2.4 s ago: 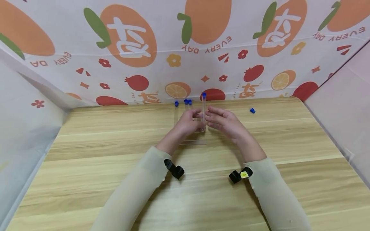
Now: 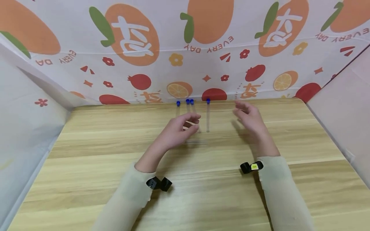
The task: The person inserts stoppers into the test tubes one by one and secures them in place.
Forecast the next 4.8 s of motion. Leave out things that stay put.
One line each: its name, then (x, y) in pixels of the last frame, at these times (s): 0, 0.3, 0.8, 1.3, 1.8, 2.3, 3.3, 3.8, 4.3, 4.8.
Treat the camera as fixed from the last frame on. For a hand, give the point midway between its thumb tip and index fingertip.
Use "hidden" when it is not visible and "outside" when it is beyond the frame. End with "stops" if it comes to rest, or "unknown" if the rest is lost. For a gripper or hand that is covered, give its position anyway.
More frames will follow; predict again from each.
clear test tube: (193, 142) (193, 142) (193, 142) (192, 143) (192, 146) (196, 141) (204, 134) (206, 134) (206, 136) (205, 138)
blue stopper: (254, 110) (254, 110) (252, 112) (250, 118) (244, 123) (237, 116) (227, 104) (222, 107) (222, 111) (220, 110)
left hand: (190, 122) (187, 127) (185, 138) (182, 145) (180, 147) (186, 142) (200, 129) (202, 130) (202, 131) (205, 131)
right hand: (224, 106) (246, 106) (241, 113) (238, 119) (235, 123) (227, 118) (218, 103) (214, 107) (214, 108) (211, 107)

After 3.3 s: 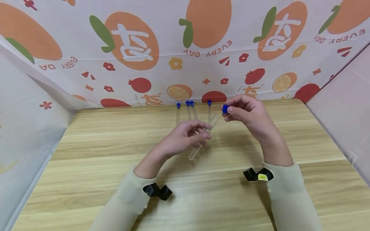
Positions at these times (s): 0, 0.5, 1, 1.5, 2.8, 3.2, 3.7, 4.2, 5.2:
clear test tube: (204, 137) (206, 137) (205, 139) (205, 141) (199, 140) (197, 139) (196, 140) (207, 141) (208, 140)
blue stopper: (225, 109) (221, 112) (221, 115) (219, 114) (215, 114) (214, 115) (213, 119) (220, 114) (219, 113)
right hand: (217, 107) (214, 110) (213, 112) (211, 110) (207, 113) (207, 115) (206, 119) (213, 111) (211, 110)

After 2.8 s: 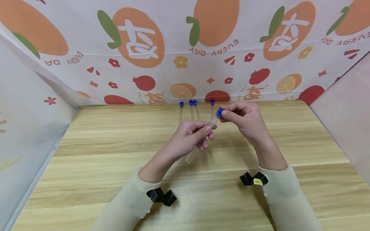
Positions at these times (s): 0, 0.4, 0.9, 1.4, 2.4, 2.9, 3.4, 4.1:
clear test tube: (202, 139) (201, 138) (199, 139) (211, 140) (212, 139) (207, 137) stops

